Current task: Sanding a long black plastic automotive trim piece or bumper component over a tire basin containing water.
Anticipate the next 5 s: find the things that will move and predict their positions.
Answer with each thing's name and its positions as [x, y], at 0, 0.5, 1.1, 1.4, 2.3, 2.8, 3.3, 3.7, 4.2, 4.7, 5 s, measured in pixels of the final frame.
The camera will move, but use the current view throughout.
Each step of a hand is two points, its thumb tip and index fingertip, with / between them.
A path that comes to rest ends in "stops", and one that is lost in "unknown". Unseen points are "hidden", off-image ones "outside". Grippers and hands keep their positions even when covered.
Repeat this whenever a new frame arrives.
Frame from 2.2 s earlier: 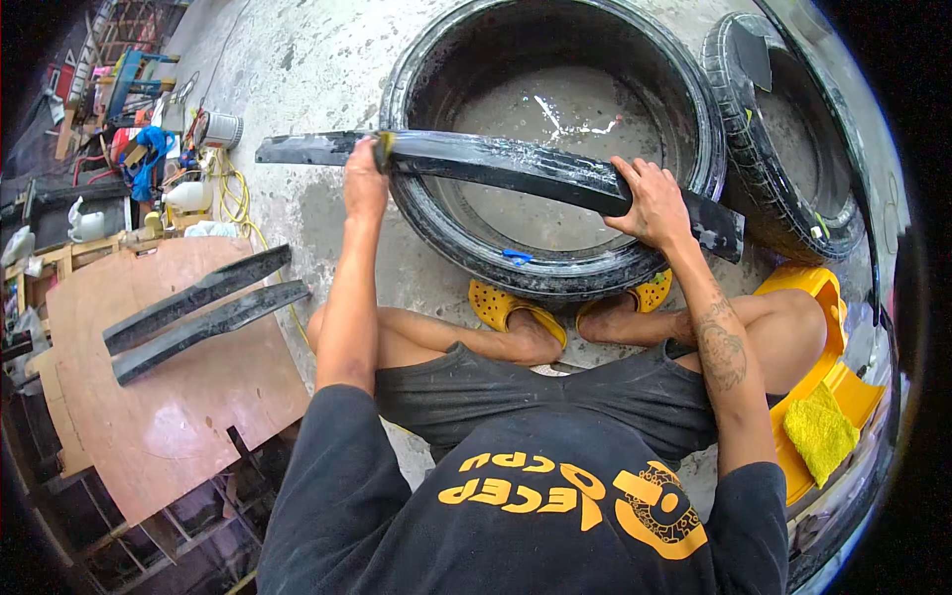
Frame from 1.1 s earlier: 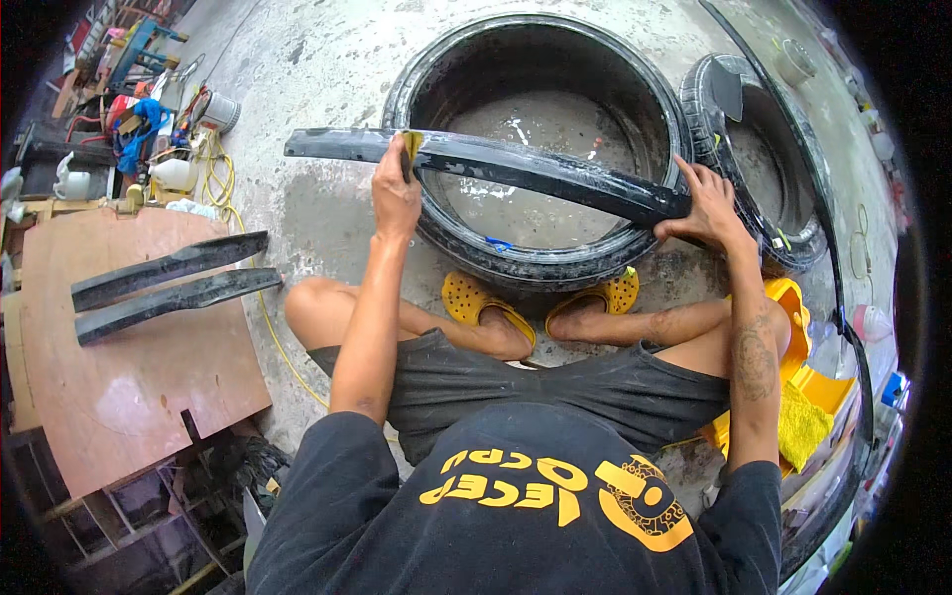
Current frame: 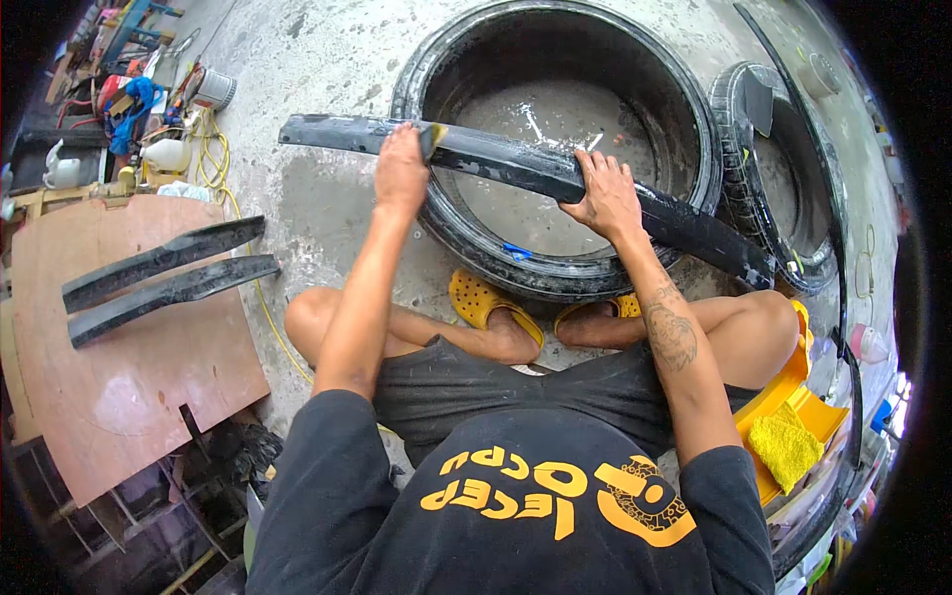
long black plastic trim piece: [547, 174] [542, 173] [573, 186] [574, 190] [567, 193] [548, 184] [571, 190] [568, 188] [582, 188] [673, 218] [674, 212]
yellow sanding pad with black sandpaper: [430, 141] [554, 178] [489, 181] [478, 171] [406, 162] [325, 163] [411, 165] [333, 156] [300, 145] [381, 161] [408, 166]
left hand: [438, 148]/[443, 134] [529, 175]/[536, 154] [479, 190]/[485, 158] [477, 189]/[487, 158] [388, 171]/[382, 159] [358, 165]/[352, 157] [402, 167]/[395, 155] [363, 163]/[359, 154] [311, 143]/[315, 158] [381, 158]/[364, 163] [392, 186]/[397, 154]
right hand: [568, 204]/[583, 153] [554, 201]/[567, 148] [566, 222]/[588, 162] [569, 217]/[596, 167] [573, 221]/[601, 171] [572, 218]/[600, 167] [577, 219]/[606, 169] [572, 219]/[599, 167] [590, 225]/[612, 176] [696, 254]/[704, 197] [694, 190]/[713, 180]

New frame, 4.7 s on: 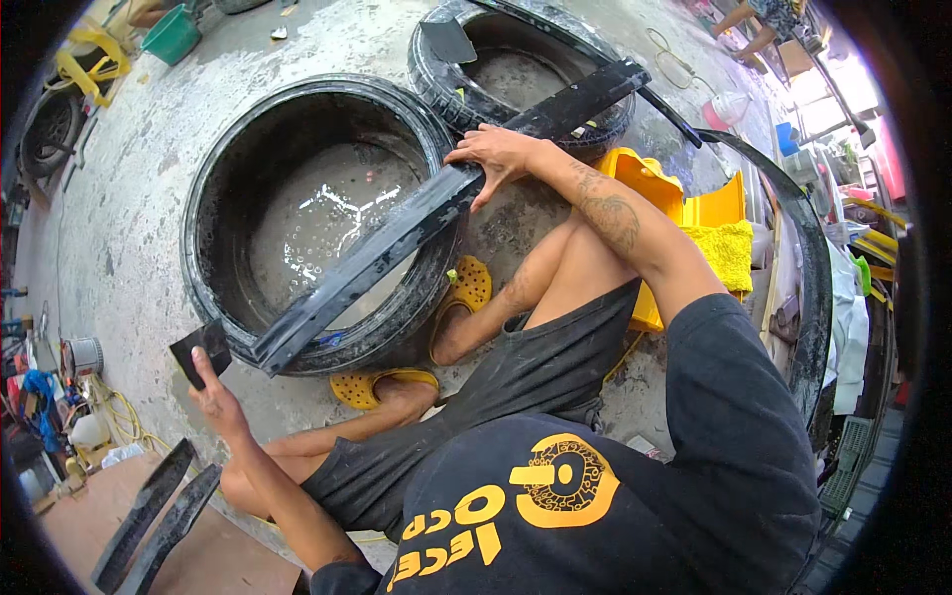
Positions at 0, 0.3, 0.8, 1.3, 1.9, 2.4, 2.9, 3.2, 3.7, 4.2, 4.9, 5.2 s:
long black plastic trim piece: [442, 198] [439, 193] [430, 210] [363, 211] [365, 217] [365, 217] [365, 217] [362, 221] [375, 227] [374, 231] [367, 229] [358, 236]
yellow sanding pad with black sandpaper: [202, 351] [224, 339] [234, 355] [214, 377] [308, 318] [396, 233] [430, 177] [309, 281] [338, 268] [308, 316] [338, 266] [324, 284]
left hand: [195, 353]/[198, 359] [224, 362]/[212, 336] [229, 356]/[236, 353] [215, 380]/[210, 373] [303, 321]/[292, 306] [397, 227]/[388, 213] [404, 151]/[417, 148] [301, 289]/[299, 252] [336, 281]/[336, 251] [318, 306]/[312, 279] [324, 291]/[318, 268] [310, 314]/[295, 292]
right hand: [473, 210]/[444, 161] [424, 167]/[442, 140] [455, 242]/[395, 208] [368, 262]/[314, 237] [635, 166]/[628, 172] [581, 192]/[561, 201] [426, 129]/[422, 161] [407, 222]/[351, 170] [407, 217]/[377, 174] [405, 217]/[377, 173] [404, 210]/[374, 170] [402, 208]/[371, 173]

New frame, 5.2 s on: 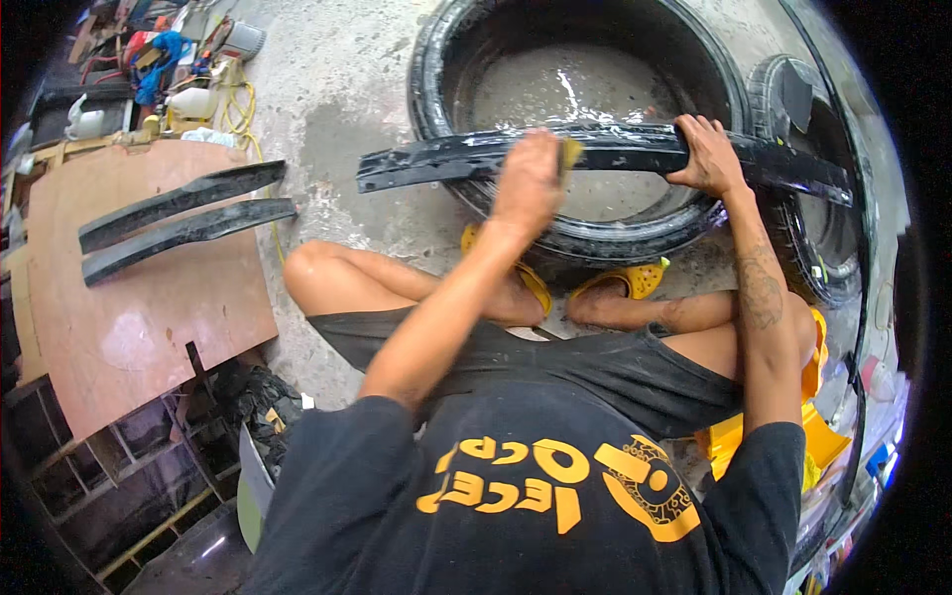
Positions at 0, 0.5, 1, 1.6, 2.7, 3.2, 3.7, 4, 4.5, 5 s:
yellow sanding pad with black sandpaper: [567, 156] [300, 183] [431, 153] [409, 155] [385, 164] [383, 166] [385, 165] [334, 163] [390, 169] [330, 183]
left hand: [531, 165]/[537, 136] [310, 170]/[328, 184] [433, 160]/[417, 145] [429, 166]/[414, 147] [403, 170]/[386, 158] [395, 175]/[376, 160] [399, 179]/[380, 163] [366, 171]/[358, 174] [398, 183]/[375, 167] [337, 181]/[347, 209]
right hand: [673, 172]/[677, 122] [622, 190]/[620, 97] [571, 172]/[575, 119] [578, 176]/[576, 116] [584, 174]/[581, 115] [583, 174]/[581, 116] [586, 176]/[581, 116] [587, 175]/[582, 117] [589, 176]/[583, 117] [586, 168]/[587, 96]

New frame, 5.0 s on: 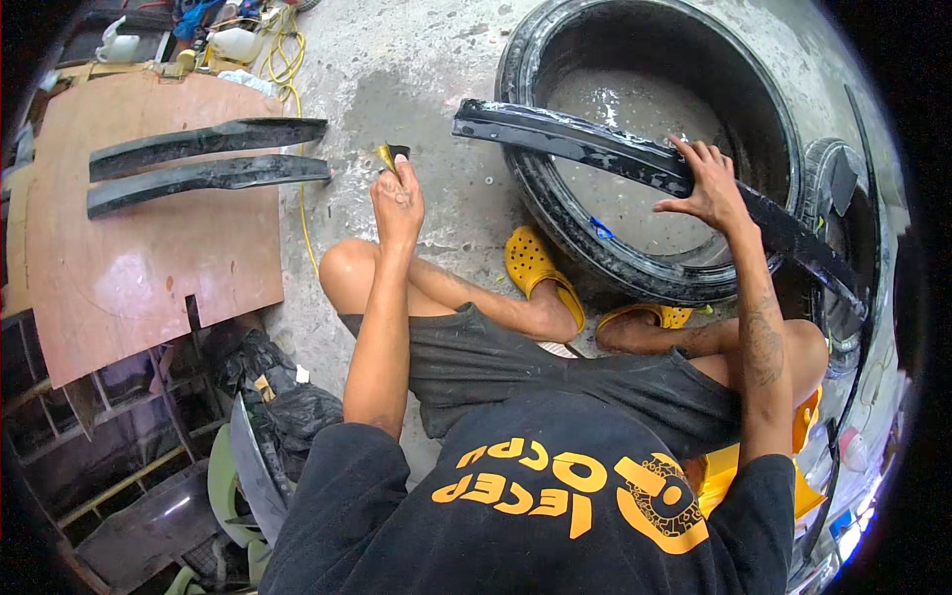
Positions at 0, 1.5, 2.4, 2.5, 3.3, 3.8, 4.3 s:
yellow sanding pad with black sandpaper: [394, 158] [428, 114] [437, 115] [461, 107] [446, 106] [437, 109] [435, 120]
left hand: [404, 157]/[406, 189] [449, 118]/[440, 120] [454, 115]/[456, 135] [471, 117]/[464, 116] [451, 106]/[450, 140] [448, 105]/[455, 133] [433, 107]/[449, 121]
right hand: [654, 203]/[669, 134] [543, 162]/[548, 110] stops

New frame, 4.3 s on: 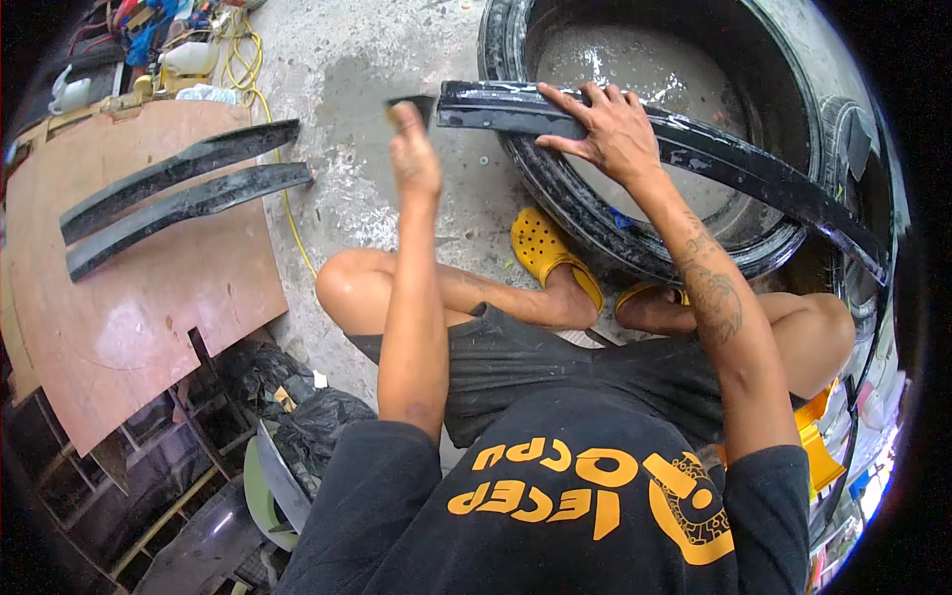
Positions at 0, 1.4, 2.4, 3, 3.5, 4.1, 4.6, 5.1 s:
yellow sanding pad with black sandpaper: [411, 110] [435, 103] [519, 108] [487, 95] [505, 100] [533, 99] [439, 94] [619, 126]
left hand: [406, 97]/[427, 107] [460, 100]/[451, 103] [525, 113]/[471, 91] [501, 96]/[451, 84] [501, 96]/[454, 84] [535, 104]/[483, 85] [506, 96]/[474, 93] [620, 134]/[575, 100]
right hand: [546, 140]/[543, 81] [543, 142]/[538, 82] [540, 142]/[539, 84] [544, 138]/[539, 79] [541, 140]/[537, 80] [656, 161]/[679, 99] stops

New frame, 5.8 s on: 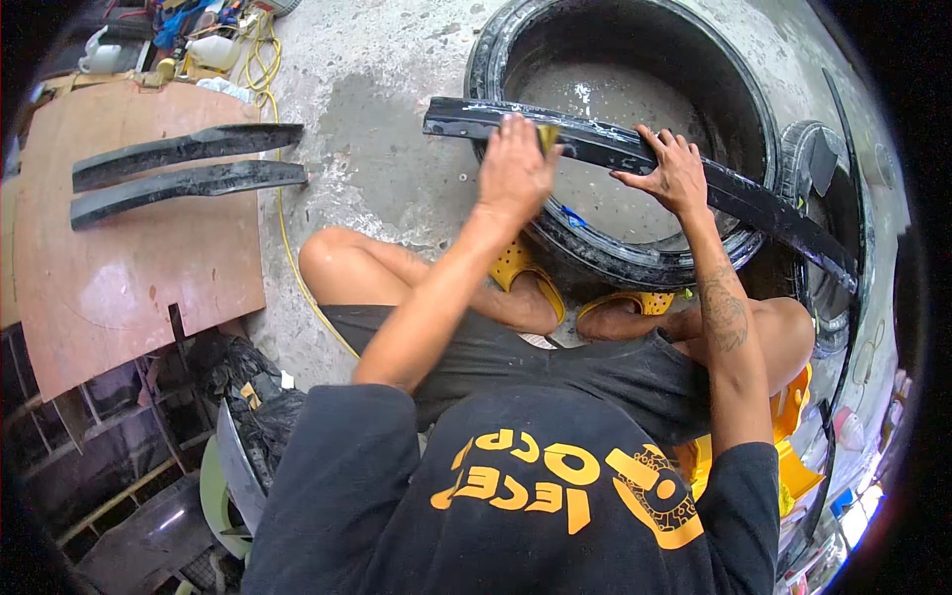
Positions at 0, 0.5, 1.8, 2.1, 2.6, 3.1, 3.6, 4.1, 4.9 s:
long black plastic trim piece: [662, 161] [661, 159] [731, 193] [731, 193] [696, 172] [700, 185] [692, 182] [673, 170] [643, 152]
yellow sanding pad with black sandpaper: [546, 138] [495, 130] [644, 200] [759, 272] [632, 154] [695, 202] [629, 185] [450, 115] [487, 133]
left hand: [549, 141]/[515, 117] [508, 134]/[465, 110] [648, 189]/[636, 188] [762, 261]/[763, 257] [625, 157]/[659, 137] [674, 199]/[704, 186] [633, 183]/[665, 168] [469, 128]/[468, 124] [498, 141]/[502, 102]
right hand: [618, 178]/[643, 126] [619, 177]/[645, 126] [760, 366]/[744, 357] [805, 356]/[792, 344] [770, 178]/[766, 178] [764, 171]/[766, 161] [762, 170]/[766, 159] [741, 172]/[741, 156] [650, 174]/[628, 119]

